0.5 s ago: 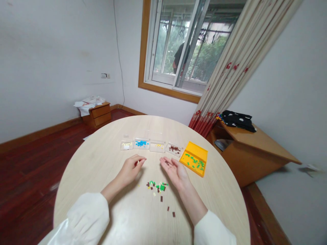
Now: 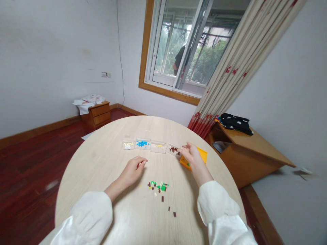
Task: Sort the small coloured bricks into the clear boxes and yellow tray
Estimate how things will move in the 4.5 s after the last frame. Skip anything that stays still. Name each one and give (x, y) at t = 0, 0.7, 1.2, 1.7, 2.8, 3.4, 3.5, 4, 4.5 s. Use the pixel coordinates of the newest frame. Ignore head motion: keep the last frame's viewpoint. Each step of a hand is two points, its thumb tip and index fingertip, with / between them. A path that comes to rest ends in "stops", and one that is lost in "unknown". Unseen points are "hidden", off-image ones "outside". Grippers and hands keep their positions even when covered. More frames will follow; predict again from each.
small yellow brick: (150, 189) (150, 189) (150, 189) (150, 189) (153, 179) (163, 143) hidden hidden hidden
left hand: (146, 161)/(149, 163) (144, 178)/(147, 181) (138, 186)/(141, 189) (144, 180)/(145, 182) (157, 183)/(152, 183) (152, 171)/(143, 175) (150, 170)/(142, 174) (148, 174)/(151, 176) (148, 179)/(148, 181)
right hand: (186, 140)/(187, 142) (163, 184)/(159, 187) (154, 185)/(146, 185) (152, 189)/(149, 190) (152, 180)/(154, 180) (163, 142)/(162, 142) (163, 143)/(162, 143) (169, 177)/(166, 176) (168, 180)/(167, 183)

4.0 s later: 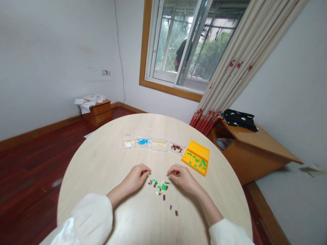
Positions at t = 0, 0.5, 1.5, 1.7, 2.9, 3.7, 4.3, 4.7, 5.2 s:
small brown brick: (149, 184) (149, 184) (150, 184) (151, 184) (153, 179) (164, 169) (174, 148) hidden hidden
small brown brick: (170, 183) (168, 179) (169, 173) (169, 173) hidden (165, 168) (176, 148) hidden hidden
left hand: (148, 172)/(152, 174) (149, 178)/(149, 179) (149, 183)/(151, 185) (148, 183)/(151, 186) (155, 178)/(154, 179) (151, 168)/(150, 169) (145, 162)/(145, 163) (153, 179)/(156, 181) (153, 187)/(157, 188)
right hand: (170, 175)/(167, 175) (170, 179)/(168, 181) (170, 174)/(166, 173) (169, 173)/(168, 172) (154, 181)/(153, 177) (165, 170)/(165, 166) (179, 145)/(180, 146) (167, 180)/(162, 181) (167, 183)/(163, 185)

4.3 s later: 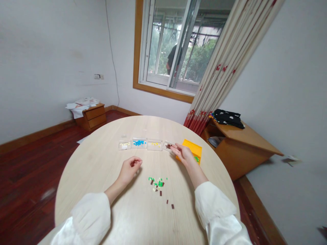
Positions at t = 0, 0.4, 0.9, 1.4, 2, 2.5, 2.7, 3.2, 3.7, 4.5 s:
left hand: (142, 161)/(142, 162) (150, 177)/(153, 179) (151, 185)/(154, 185) (149, 184)/(151, 185) (146, 176)/(146, 179) (144, 179)/(143, 181) (147, 182)/(147, 184) (148, 180)/(152, 178) (145, 173)/(149, 172) (150, 183)/(153, 183)
right hand: (173, 144)/(175, 145) (163, 178)/(159, 179) (164, 180)/(159, 182) (167, 177)/(164, 179) (168, 179)/(166, 180) (168, 180)/(166, 182) (169, 175)/(167, 177) (168, 182)/(165, 179) (166, 177)/(164, 177) (160, 186)/(157, 186)

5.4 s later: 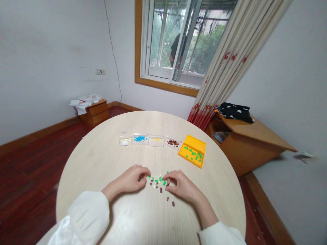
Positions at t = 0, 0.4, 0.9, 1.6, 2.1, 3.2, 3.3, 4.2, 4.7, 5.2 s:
left hand: (144, 179)/(151, 178) (146, 177)/(152, 180) (141, 177)/(149, 181) (140, 177)/(152, 177) (144, 181)/(156, 179) (144, 181)/(156, 181) (143, 179)/(155, 178) (142, 173)/(149, 175) (142, 169)/(150, 169) (142, 169)/(147, 168)
right hand: (166, 186)/(162, 181) (167, 181)/(163, 183) (170, 183)/(164, 187) (170, 179)/(161, 179) (169, 179)/(160, 179) (175, 180)/(167, 183) (175, 181)/(167, 187) (176, 177)/(171, 179) (166, 180)/(159, 180) (173, 186)/(165, 190)

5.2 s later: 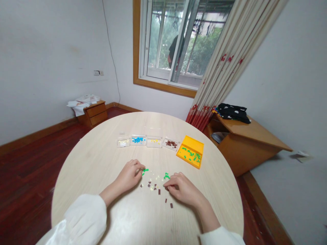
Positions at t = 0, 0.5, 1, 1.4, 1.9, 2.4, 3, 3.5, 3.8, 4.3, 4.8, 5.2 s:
bunch of green bricks: (167, 176) (167, 176) (164, 174) (166, 173) (166, 170) (184, 152) (192, 154) hidden hidden hidden hidden hidden
left hand: (140, 171)/(146, 170) (141, 174)/(145, 170) (144, 170)/(146, 169) (143, 169)/(144, 167) (142, 167)/(143, 166) (141, 166)/(143, 164) (141, 165)/(143, 163) (138, 161)/(136, 167) (134, 158)/(131, 165) (147, 170)/(151, 173) (145, 168)/(149, 172) (144, 166)/(147, 171)
right hand: (171, 187)/(163, 191) (174, 178)/(169, 174) (166, 176)/(160, 176) (168, 174)/(163, 176) (170, 172)/(164, 173) (185, 156)/(180, 155) (195, 152)/(189, 148) (148, 171)/(142, 170) (146, 171)/(141, 174) (167, 164)/(163, 158) (174, 166)/(173, 161) (175, 165)/(174, 162)

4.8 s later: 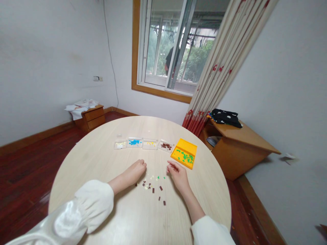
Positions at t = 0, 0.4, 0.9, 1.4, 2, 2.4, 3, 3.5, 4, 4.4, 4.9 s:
cluster of green bricks: (143, 168) (142, 167) (142, 166) (153, 173) (158, 172) (155, 175) (187, 158) hidden hidden hidden hidden
small green brick: (158, 177) (158, 177) (158, 177) (158, 177) (158, 177) (158, 177) (158, 177) (158, 177) (161, 173) (182, 152) hidden
left hand: (140, 168)/(144, 172) (139, 167)/(142, 171) (139, 166)/(142, 167) (152, 167)/(155, 167) (137, 168)/(140, 169) (151, 171)/(156, 168) (137, 163)/(139, 163) (139, 166)/(142, 166) stops
right hand: (168, 166)/(167, 162) (168, 165)/(168, 162) (163, 167)/(164, 164) (157, 166)/(151, 165) (162, 166)/(156, 166) (159, 168)/(152, 166) (189, 143)/(185, 144) (162, 179)/(157, 177) (162, 172)/(160, 173) (182, 153)/(178, 151) (154, 186)/(150, 190)

